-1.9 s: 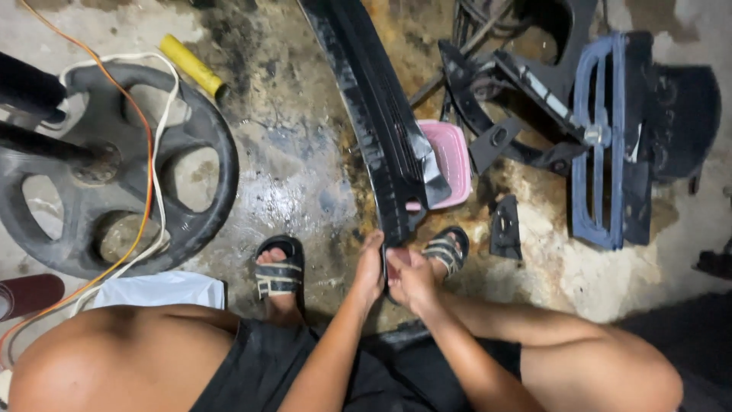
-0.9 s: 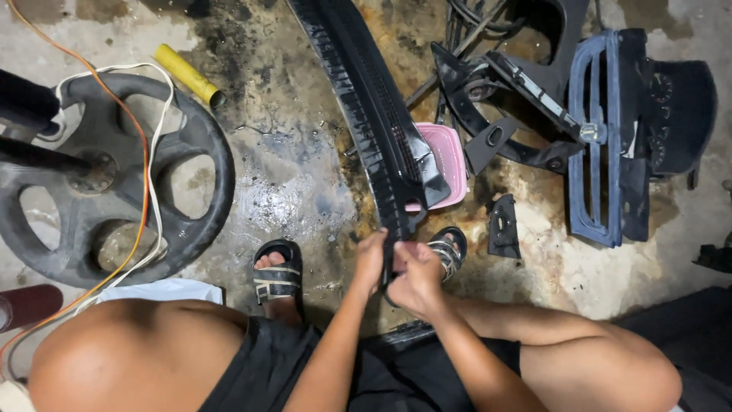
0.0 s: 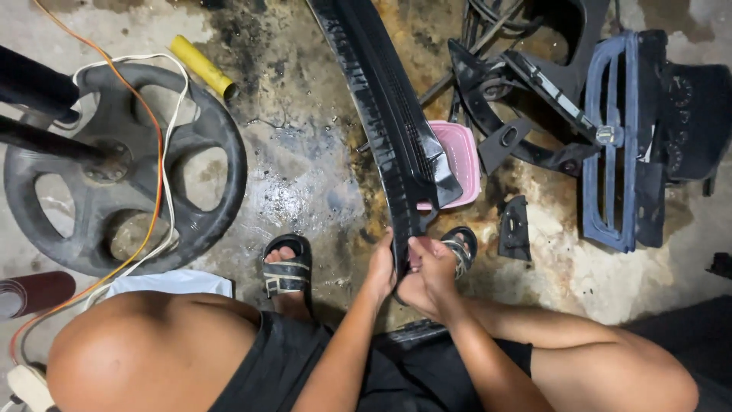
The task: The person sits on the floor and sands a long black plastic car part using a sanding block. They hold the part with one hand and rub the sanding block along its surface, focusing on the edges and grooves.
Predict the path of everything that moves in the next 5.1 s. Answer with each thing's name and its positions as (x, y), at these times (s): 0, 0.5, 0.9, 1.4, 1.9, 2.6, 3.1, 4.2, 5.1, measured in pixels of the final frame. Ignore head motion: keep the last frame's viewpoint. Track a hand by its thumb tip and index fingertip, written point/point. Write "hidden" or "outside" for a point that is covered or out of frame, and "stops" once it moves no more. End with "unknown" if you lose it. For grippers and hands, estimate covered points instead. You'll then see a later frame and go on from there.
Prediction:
small reddish-brown sanding pad: (416, 254) (407, 256) (417, 248) (430, 238) (424, 240) (421, 240) hidden hidden hidden
right hand: (410, 236)/(415, 243) (394, 245)/(403, 245) (417, 238)/(422, 244) (429, 233)/(432, 225) (424, 237)/(424, 228) (422, 234)/(424, 228) (408, 256)/(395, 244) (400, 259)/(389, 246) (415, 246)/(406, 242)

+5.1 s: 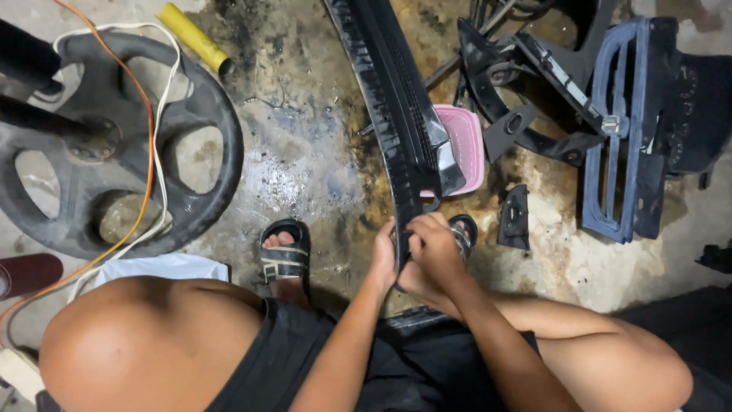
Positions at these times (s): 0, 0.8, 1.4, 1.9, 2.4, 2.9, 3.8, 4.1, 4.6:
long black plastic car cowl panel: (387, 85) (381, 81) (383, 77) (381, 80) (381, 73) (380, 74) (380, 59) (390, 61) (395, 73)
small reddish-brown sanding pad: hidden hidden hidden hidden hidden hidden (690, 279) (676, 330) hidden
left hand: (394, 214)/(409, 221) (395, 218)/(410, 226) (393, 212)/(407, 221) (388, 216)/(406, 224) (365, 215)/(400, 221) (373, 214)/(408, 219) (405, 228)/(407, 222) (412, 228)/(412, 219) (408, 210)/(427, 219)
right hand: (415, 233)/(406, 230) (412, 229)/(407, 225) (403, 239)/(391, 237) (396, 243)/(389, 242) (393, 242)/(383, 242) (433, 228)/(425, 221) (701, 286)/(711, 292) (676, 312)/(691, 331) (459, 228)/(451, 220)

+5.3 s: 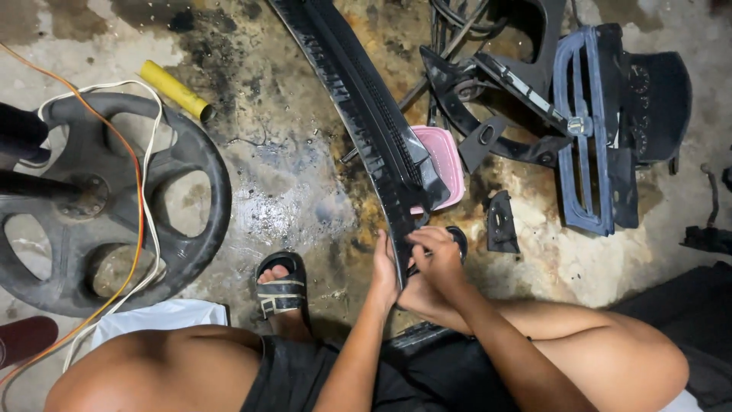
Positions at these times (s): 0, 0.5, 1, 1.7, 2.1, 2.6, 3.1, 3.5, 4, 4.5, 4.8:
small reddish-brown sanding pad: hidden hidden hidden hidden hidden (437, 229) (431, 239) (428, 240) (412, 248) hidden hidden
left hand: (380, 228)/(404, 224) (362, 234)/(403, 230) (364, 234)/(402, 231) (362, 234)/(403, 232) (363, 231)/(403, 233) (386, 231)/(403, 232) (383, 233)/(398, 235) (383, 234)/(398, 235) (383, 235)/(402, 236) (375, 235)/(401, 237) (364, 238)/(401, 238)
right hand: (413, 251)/(403, 245) (410, 246)/(399, 243) (409, 247)/(398, 243) (408, 245)/(400, 247) (403, 248)/(396, 251) (440, 229)/(438, 220) (435, 236)/(429, 227) (441, 244)/(433, 234) (410, 256)/(410, 246) (399, 269)/(390, 256) (397, 265)/(388, 252)

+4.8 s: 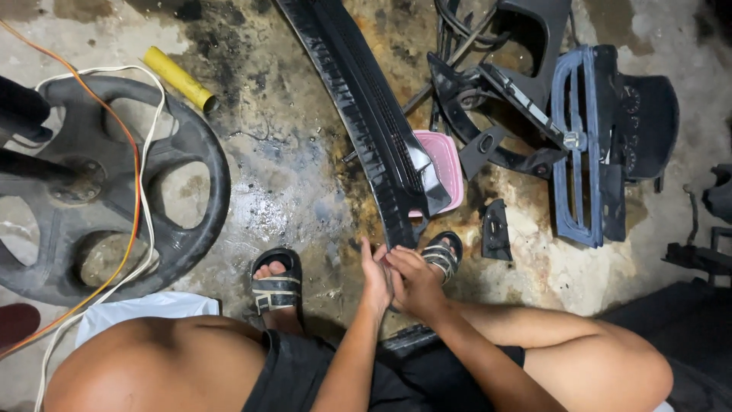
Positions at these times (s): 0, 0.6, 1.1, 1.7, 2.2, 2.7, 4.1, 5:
long black plastic car cowl panel: (359, 109) (356, 105) (355, 104) (351, 96) (353, 102) (362, 107) (348, 102) (352, 101)

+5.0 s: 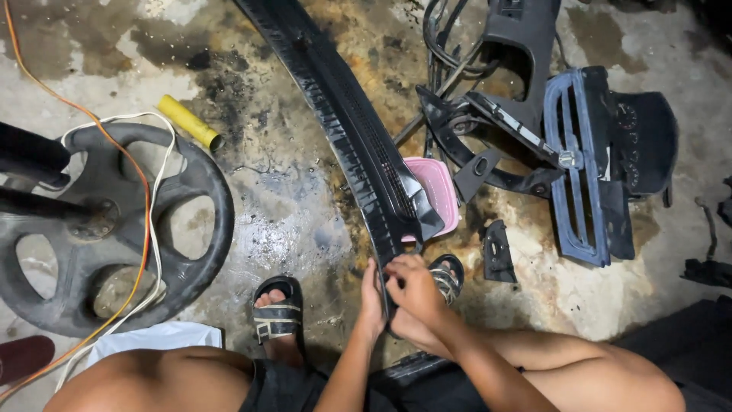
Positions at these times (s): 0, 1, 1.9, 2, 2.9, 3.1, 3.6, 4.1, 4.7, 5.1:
small reddish-brown sanding pad: hidden (395, 267) hidden hidden hidden hidden (444, 238) (416, 258) (385, 269) (386, 270)
right hand: (394, 277)/(387, 264) (392, 273)/(385, 264) (386, 278)/(382, 264) (389, 276)/(385, 264) (386, 277)/(381, 268) (390, 277)/(384, 267) (438, 240)/(437, 233) (418, 254)/(415, 249) (387, 273)/(384, 266) (391, 269)/(389, 264)

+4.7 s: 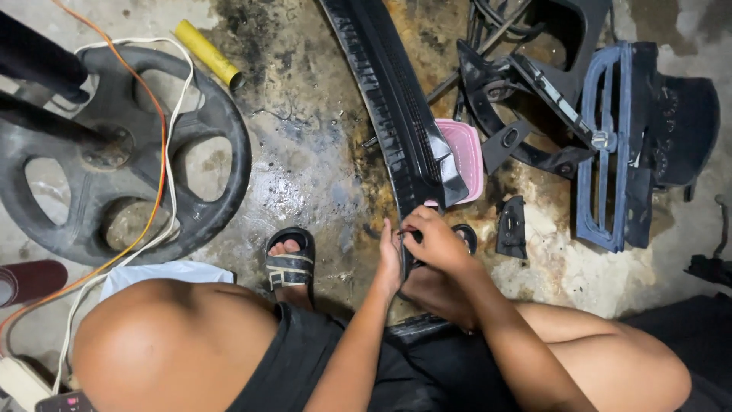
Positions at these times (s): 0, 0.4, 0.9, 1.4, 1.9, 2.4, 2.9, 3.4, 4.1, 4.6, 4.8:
small reddish-brown sanding pad: (405, 232) (406, 233) (407, 234) (408, 235) (404, 236) (456, 217) (406, 235) hidden hidden (450, 209) (438, 217)
right hand: (407, 237)/(404, 230) (411, 233)/(410, 228) (412, 235)/(409, 228) (406, 239)/(404, 232) (404, 239)/(402, 231) (451, 219)/(449, 207) (417, 233)/(407, 228) (415, 232)/(407, 228) (407, 242)/(401, 237) (452, 213)/(450, 205) (439, 220)/(442, 215)

